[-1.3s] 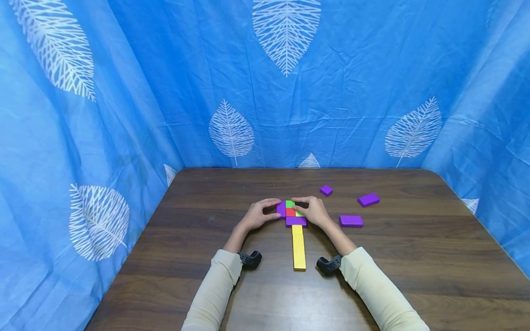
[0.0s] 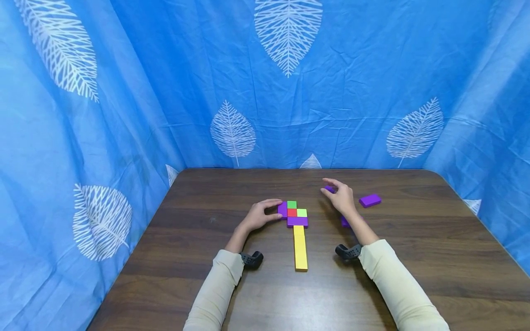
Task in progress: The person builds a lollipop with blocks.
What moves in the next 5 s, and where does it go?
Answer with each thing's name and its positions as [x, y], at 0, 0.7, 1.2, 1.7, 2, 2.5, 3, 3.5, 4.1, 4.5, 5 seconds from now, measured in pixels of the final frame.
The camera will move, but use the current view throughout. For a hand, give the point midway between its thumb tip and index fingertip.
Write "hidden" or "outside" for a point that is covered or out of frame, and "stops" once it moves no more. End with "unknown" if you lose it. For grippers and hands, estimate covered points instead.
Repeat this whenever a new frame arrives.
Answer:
small purple square block: [329, 189] [327, 190] [316, 193] [306, 201] [305, 201] [302, 204] stops
right hand: [325, 185] [331, 189] [319, 193] [308, 201] [310, 200] [306, 202] [304, 203] [306, 203] [333, 210] [357, 215] [359, 221]

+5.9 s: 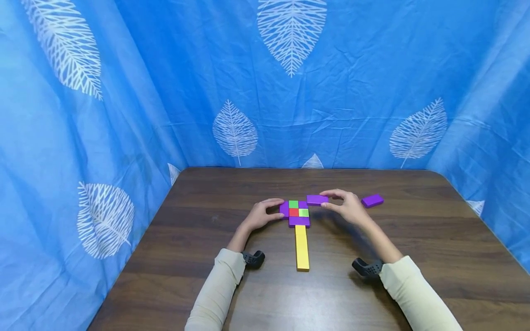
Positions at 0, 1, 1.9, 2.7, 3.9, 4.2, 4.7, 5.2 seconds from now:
purple rectangular block: [317, 200] [297, 194] stops
right hand: [323, 200] [303, 192] [304, 195] [303, 195] [330, 194] [356, 190] [373, 194] [374, 198]

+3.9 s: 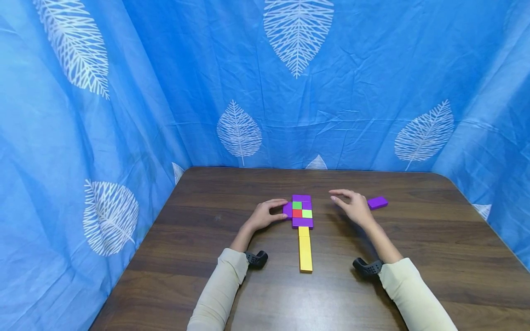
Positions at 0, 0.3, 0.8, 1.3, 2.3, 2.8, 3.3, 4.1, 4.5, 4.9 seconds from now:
purple rectangular block: [377, 202] [377, 202] [377, 202] [376, 202] [333, 207] [327, 213] [327, 212] [318, 211] stops
right hand: [334, 195] [360, 192] [378, 196] [378, 200] [335, 206] [327, 214] [330, 213] [321, 212] stops

